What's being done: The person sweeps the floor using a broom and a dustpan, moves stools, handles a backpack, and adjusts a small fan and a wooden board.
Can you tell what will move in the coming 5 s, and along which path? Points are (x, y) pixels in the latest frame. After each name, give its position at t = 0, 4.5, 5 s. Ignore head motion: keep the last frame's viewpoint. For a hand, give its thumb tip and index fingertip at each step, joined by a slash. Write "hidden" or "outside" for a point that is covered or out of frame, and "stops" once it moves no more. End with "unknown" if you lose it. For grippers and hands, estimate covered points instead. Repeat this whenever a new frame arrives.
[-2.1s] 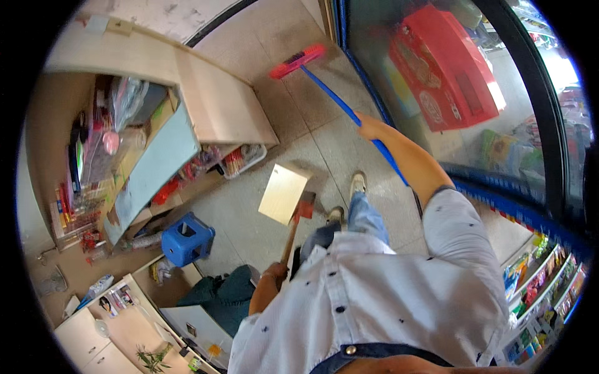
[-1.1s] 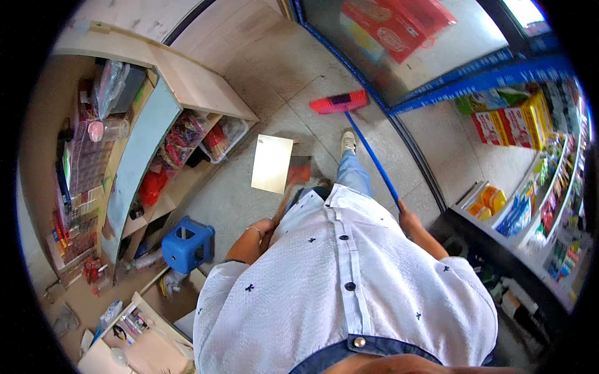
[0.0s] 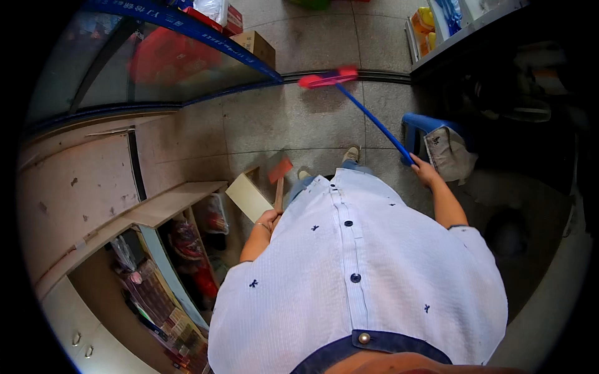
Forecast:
broom with blue handle and pink head: (363, 109) (362, 220) (369, 182)
right hand: (413, 166)/(411, 153) (331, 279)/(344, 271) (348, 236)/(356, 229)

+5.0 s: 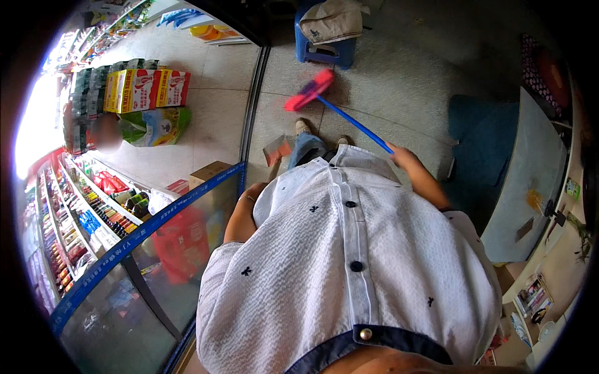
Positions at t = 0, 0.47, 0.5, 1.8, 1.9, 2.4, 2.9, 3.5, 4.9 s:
broom with blue handle and pink head: (343, 115) (430, 153) (429, 149) (394, 24) (385, 21) outside outside outside outside
red shovel-style dustpan with wooden handle: hidden (279, 147) (277, 147) (300, 137) (300, 135) (307, 131) (318, 120) (364, 112) (384, 92)
beige cloth bag: (332, 22) (332, 22) (332, 22) (332, 22) (332, 22) (332, 22) (332, 22) (332, 22) outside
right hand: (391, 154)/(388, 143) (442, 208)/(446, 198) (442, 207)/(445, 197) (454, 73)/(448, 66) (452, 70)/(445, 63) (432, 38)/(420, 25) outside (350, 29)/(344, 31) outside

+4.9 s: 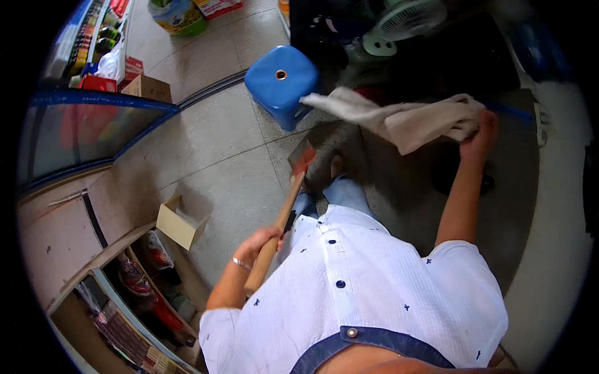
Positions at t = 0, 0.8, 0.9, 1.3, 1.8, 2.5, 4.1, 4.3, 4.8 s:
red shovel-style dustpan with wooden handle: (285, 210) (396, 151) (390, 152) (388, 152) (376, 154) (339, 153) stops
blue plastic stool: (283, 84) (283, 84) (283, 84) (283, 84) (283, 84) (283, 84) (184, 214) (181, 267) (178, 343)
beige cloth bag: (412, 122) (440, 122) (437, 122) (426, 119) (431, 121) stops
left hand: (282, 230)/(282, 233) (434, 149)/(436, 151) (430, 152)/(433, 154) (374, 162)/(372, 162) (258, 230)/(256, 225) (231, 203)/(229, 197) (191, 270)/(194, 256) (203, 306)/(202, 294) (217, 359)/(210, 353)
right hand: (486, 113)/(484, 114) (415, 169)/(421, 153) (414, 163)/(419, 150) (418, 150)/(417, 149) (420, 158)/(423, 159) (385, 128)/(385, 128) (170, 143)/(182, 144) (145, 220)/(157, 217) (134, 323)/(142, 322)

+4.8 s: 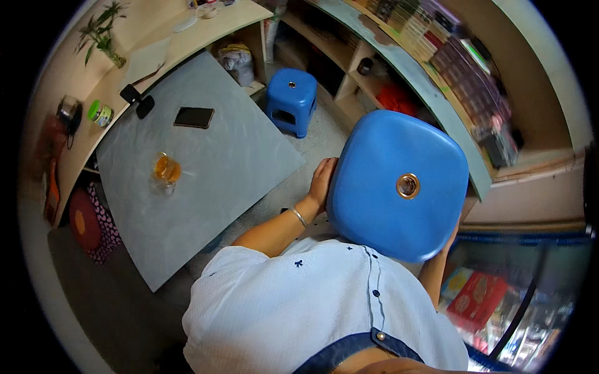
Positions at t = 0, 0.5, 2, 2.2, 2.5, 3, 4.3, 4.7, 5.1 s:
blue plastic stool: (398, 185) (357, 78) (292, 78) (292, 78) (292, 78) hidden hidden hidden hidden
left hand: (331, 157)/(344, 161) (319, 92)/(321, 96) (329, 144)/(325, 145) (381, 198)/(382, 204) (398, 214)/(399, 217) (388, 250)/(389, 251) (328, 338)/(330, 334) (316, 322)/(320, 316) (315, 326)/(318, 321)
right hand: (457, 213)/(444, 203) (398, 58)/(385, 66) (320, 99)/(320, 101) (310, 109)/(307, 111) (325, 164)/(319, 170) (263, 204)/(262, 200) outside outside outside

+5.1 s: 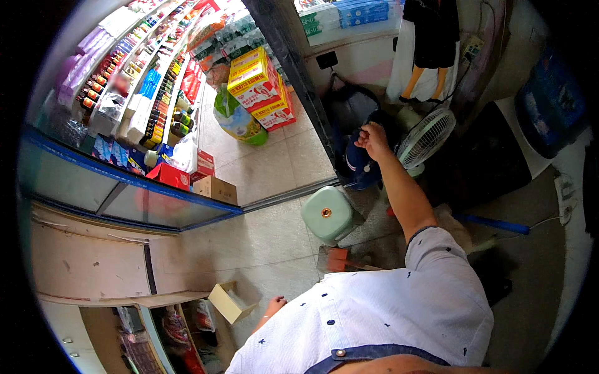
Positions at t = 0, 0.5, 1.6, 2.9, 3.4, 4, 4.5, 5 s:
navy blue backpack: (358, 136) (354, 137) (353, 148) (353, 216) (343, 230) (279, 297) (322, 325) (434, 348)
left hand: (285, 300)/(284, 297) (291, 294)/(288, 291) (294, 288)/(291, 285) (293, 198)/(298, 196) (301, 192)/(297, 184) (230, 265)/(231, 258) (291, 295)/(295, 286) (422, 315)/(428, 304)
right hand: (364, 126)/(368, 131) (376, 117)/(381, 121) (366, 123)/(371, 127) (373, 231)/(382, 229) (360, 300)/(366, 300) (317, 356)/(319, 358) outside outside

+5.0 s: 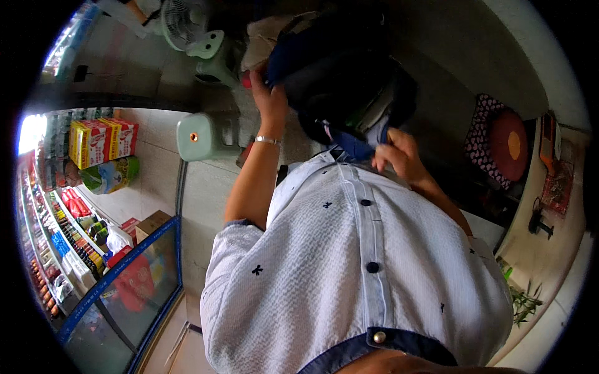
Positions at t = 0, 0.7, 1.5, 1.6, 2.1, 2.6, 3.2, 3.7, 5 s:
navy blue backpack: (339, 84) (358, 84) (342, 87) (342, 88) (349, 93) (362, 94) (356, 97) stops
left hand: (281, 79)/(270, 66) (353, 99)/(352, 94) (346, 105)/(338, 98) (347, 110)/(339, 102) (383, 111)/(382, 116) (401, 115)/(401, 121) (358, 112)/(352, 112) (356, 108)/(346, 102) (371, 109)/(370, 105)
right hand: (379, 145)/(389, 154) (404, 110)/(412, 112) (385, 104)/(394, 105) (384, 105)/(394, 106) (395, 106)/(401, 108) (413, 109)/(421, 110) (410, 108)/(417, 109) (405, 107)/(413, 108) (402, 107)/(408, 108)

